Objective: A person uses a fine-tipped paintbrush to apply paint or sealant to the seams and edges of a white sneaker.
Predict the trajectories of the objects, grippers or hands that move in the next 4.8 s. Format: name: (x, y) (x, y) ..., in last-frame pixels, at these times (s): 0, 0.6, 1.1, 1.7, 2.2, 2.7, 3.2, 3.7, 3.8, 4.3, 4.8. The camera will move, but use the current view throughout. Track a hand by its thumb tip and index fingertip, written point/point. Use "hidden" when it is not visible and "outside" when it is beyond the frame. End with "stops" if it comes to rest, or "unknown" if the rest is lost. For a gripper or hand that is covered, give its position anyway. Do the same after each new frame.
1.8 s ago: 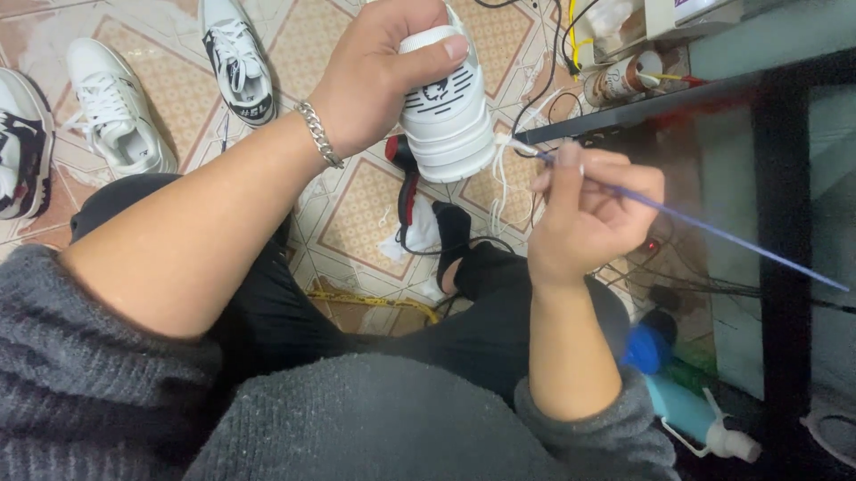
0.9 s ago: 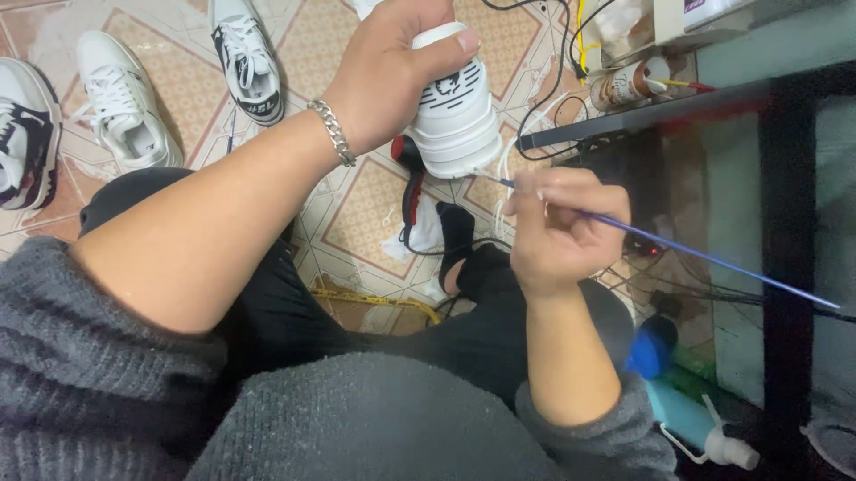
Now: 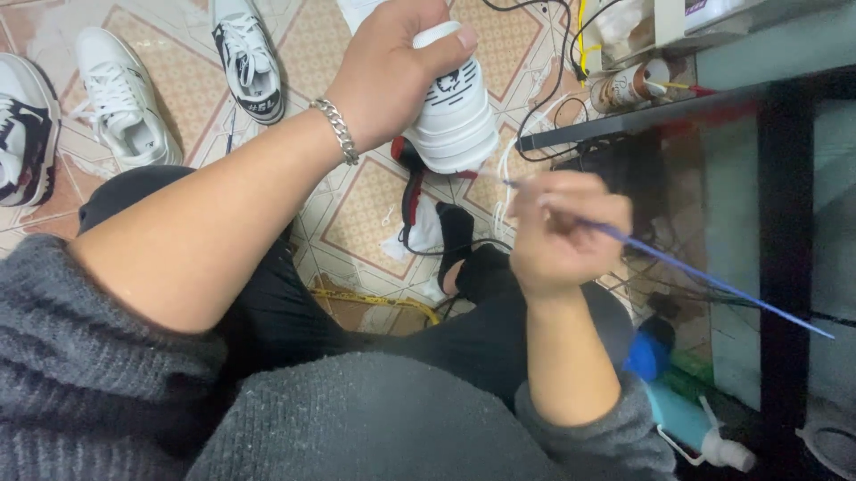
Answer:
white unlaced sneaker with black heel markings: (451, 98) (452, 99) (408, 89) (393, 65) (376, 69) (379, 54) (475, 29) (466, 79) (468, 82) (478, 97) (494, 104)
blue-handled paintbrush: (653, 250) (669, 219) outside outside outside outside outside (669, 214) (668, 215) (683, 212) (700, 214)
left hand: (472, 34)/(416, 57) (473, 38)/(414, 56) (442, 39)/(426, 67) outside/(393, 16) outside/(362, 8) (379, 18)/(382, 17) (469, 20)/(456, 34) (480, 57)/(446, 78) (482, 61)/(447, 80) (493, 76)/(456, 91) (499, 90)/(465, 93)
right hand: (528, 184)/(553, 203) (555, 157)/(580, 181) outside outside outside outside (752, 122)/(794, 136) (551, 157)/(580, 173) (549, 158)/(582, 174) (557, 155)/(583, 169) (588, 153)/(613, 170)

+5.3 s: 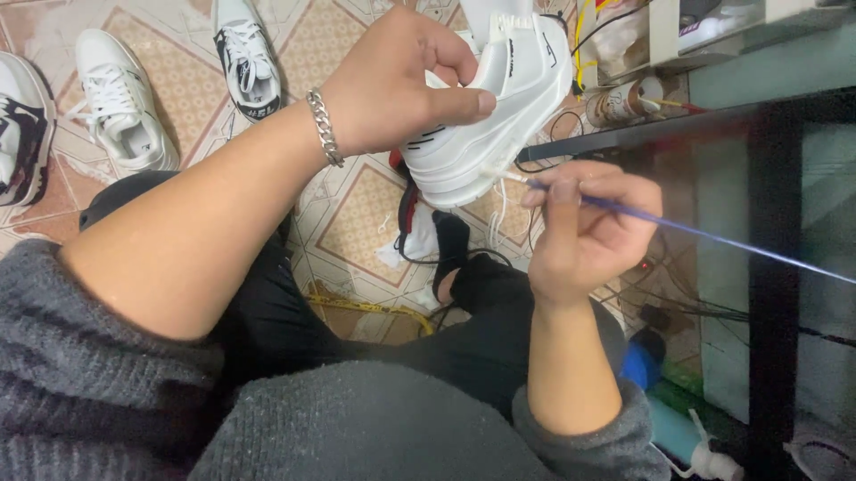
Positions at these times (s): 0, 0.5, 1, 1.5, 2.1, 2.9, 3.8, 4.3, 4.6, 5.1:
white unlaced sneaker with black heel markings: (495, 110) (498, 113) (497, 114) (502, 110) (501, 107) (500, 106) (491, 109) (447, 117) (440, 118) (438, 119)
blue-handled paintbrush: (671, 224) (692, 211) (686, 216) (704, 210) (704, 211) (684, 242) (681, 211) (665, 211) (660, 210) (647, 205)
left hand: (491, 105)/(460, 106) (491, 107)/(464, 107) (491, 114)/(461, 113) (491, 108)/(462, 102) (488, 105)/(463, 94) (489, 101)/(462, 97) (486, 98)/(461, 90) (470, 88)/(421, 98) (466, 93)/(402, 81) (466, 94)/(403, 81)
right hand: (567, 178)/(590, 191) (593, 153)/(608, 163) (588, 158)/(601, 164) (615, 157)/(636, 157) (619, 159)/(638, 152) (567, 172)/(593, 170) (570, 160)/(595, 153) (551, 166)/(576, 156) (547, 164)/(569, 154) (535, 160)/(566, 147)

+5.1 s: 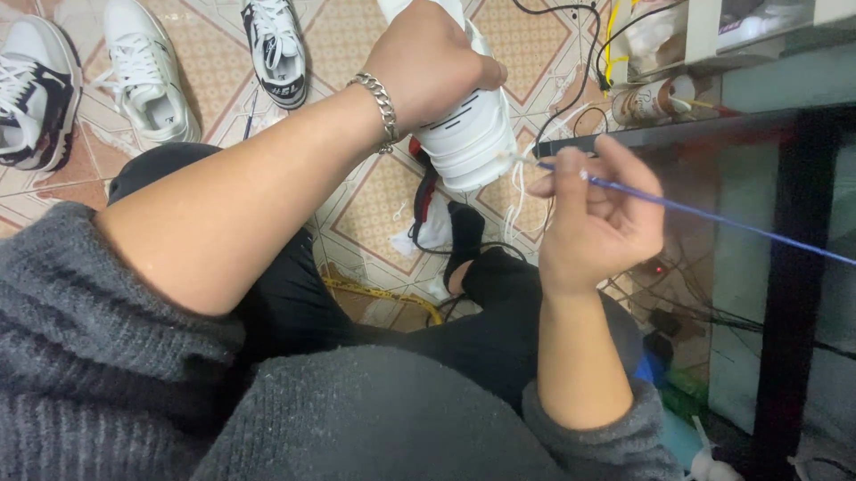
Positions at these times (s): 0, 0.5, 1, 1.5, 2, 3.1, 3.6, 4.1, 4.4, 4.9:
white unlaced sneaker with black heel markings: (471, 107) (468, 108) (471, 108) (493, 105) (510, 106) (528, 112) (531, 112) (531, 102) stops
blue-handled paintbrush: (686, 208) (669, 241) (691, 206) (692, 199) (710, 195) (722, 195) (747, 196) (731, 229) (728, 226) (736, 224)
left hand: (500, 82)/(438, 65) (494, 82)/(439, 68) (501, 85)/(446, 83) (515, 87)/(480, 98) (525, 93)/(488, 98) (524, 103)/(502, 101) (528, 105)/(499, 103) (521, 95)/(496, 91) stops
right hand: (570, 154)/(605, 143) (537, 184)/(557, 174) (569, 149)/(603, 140) (583, 152)/(608, 144) (607, 142)/(634, 135) (620, 149)/(644, 145) (647, 140)/(671, 136) (607, 163)/(626, 160) (613, 170)/(625, 167) (617, 158)/(636, 144)

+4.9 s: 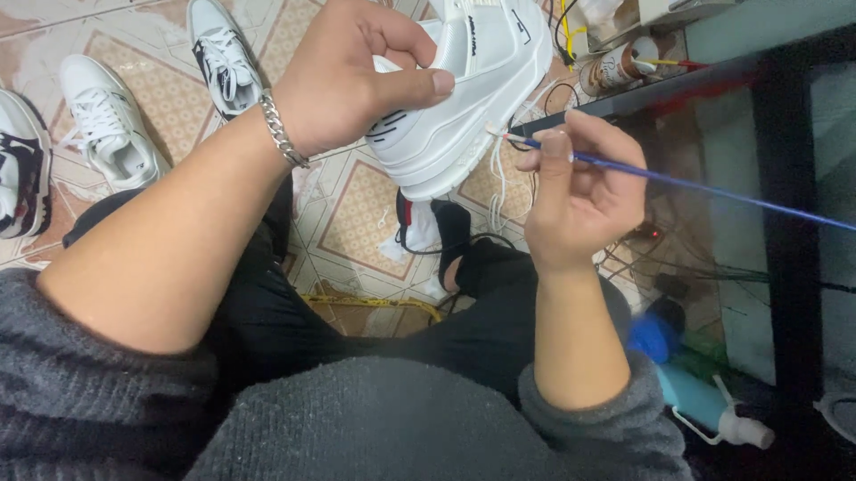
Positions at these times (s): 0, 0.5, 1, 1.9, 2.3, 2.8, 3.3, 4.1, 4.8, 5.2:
white unlaced sneaker with black heel markings: (464, 94) (466, 91) (466, 83) (470, 78) (463, 75) (456, 77) (429, 83) (452, 27) outside (455, 2)
blue-handled paintbrush: (679, 182) (692, 171) (686, 165) (687, 169) (686, 175) (677, 173) (658, 200) (769, 193) (809, 267) outside
left hand: (452, 84)/(431, 86) (453, 81)/(433, 87) (447, 70)/(427, 80) (446, 67)/(422, 77) (443, 55)/(412, 73) (443, 52)/(421, 69) (435, 50)/(422, 62) (444, 87)/(445, 34) (463, 11)/outside (443, 73)/(424, 40)
right hand: (555, 134)/(571, 118) (593, 131)/(605, 113) (595, 133)/(607, 133) (576, 125)/(598, 127) (582, 130)/(597, 134) (558, 128)/(584, 129) (514, 161)/(523, 168) (675, 110)/(705, 103) (771, 177)/(811, 173) outside

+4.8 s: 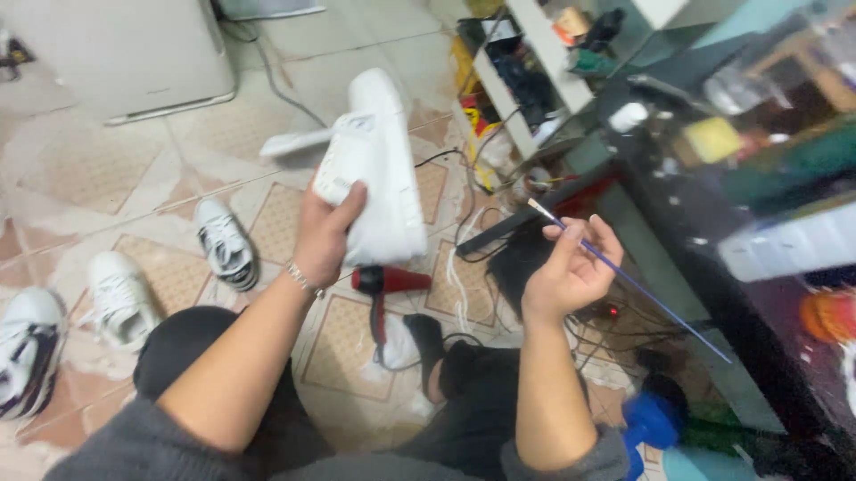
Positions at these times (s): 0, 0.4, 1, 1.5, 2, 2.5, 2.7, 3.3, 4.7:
white unlaced sneaker with black heel markings: (374, 171) (369, 175) (367, 228) (374, 238) (372, 228) (367, 228) (364, 231) (364, 234) (366, 239)
blue-handled paintbrush: (629, 278) (788, 145) (801, 91) (812, 112) (758, 129) (493, 270) (484, 272) (486, 269) (460, 281)
left hand: (364, 178)/(351, 159) (370, 214)/(356, 198) (342, 223)/(345, 222) (355, 233)/(350, 240) (352, 222)/(347, 223) (346, 215)/(334, 224) (348, 216)/(326, 227) (351, 218)/(321, 230) (356, 220)/(345, 228)
right hand: (578, 228)/(598, 220) (719, 114)/(752, 109) (678, 96)/(697, 89) (710, 91)/(729, 96) (729, 102)/(756, 108) (437, 244)/(455, 257) (423, 249)/(441, 252) (427, 244)/(444, 254) (394, 266)/(412, 274)

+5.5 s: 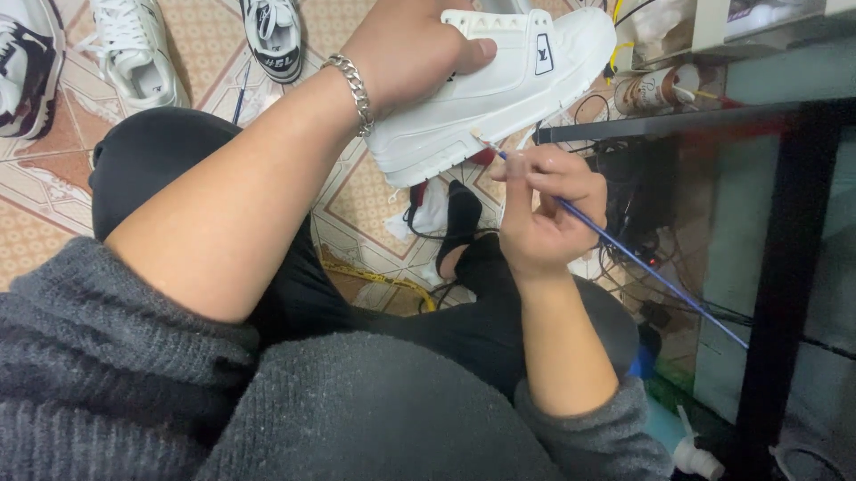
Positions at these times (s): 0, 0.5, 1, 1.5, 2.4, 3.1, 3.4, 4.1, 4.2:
blue-handled paintbrush: (609, 238) (638, 241) (646, 247) (509, 184) (512, 176) (508, 181) (508, 181) (710, 219) (682, 206)
left hand: (489, 53)/(479, 46) (488, 53)/(483, 36) (491, 47)/(448, 50) (485, 45)/(441, 70) (493, 53)/(455, 50) (493, 56)/(466, 24) (492, 57)/(468, 21) (486, 48)/(460, 26) (486, 48)/(460, 27)
right hand: (511, 160)/(537, 185) (545, 157)/(568, 186) (548, 160)/(575, 179) (488, 150)/(486, 128) (504, 144)/(490, 131) (501, 146)/(486, 140) (496, 146)/(486, 136) (727, 178)/(678, 173) (632, 144)/(648, 159)

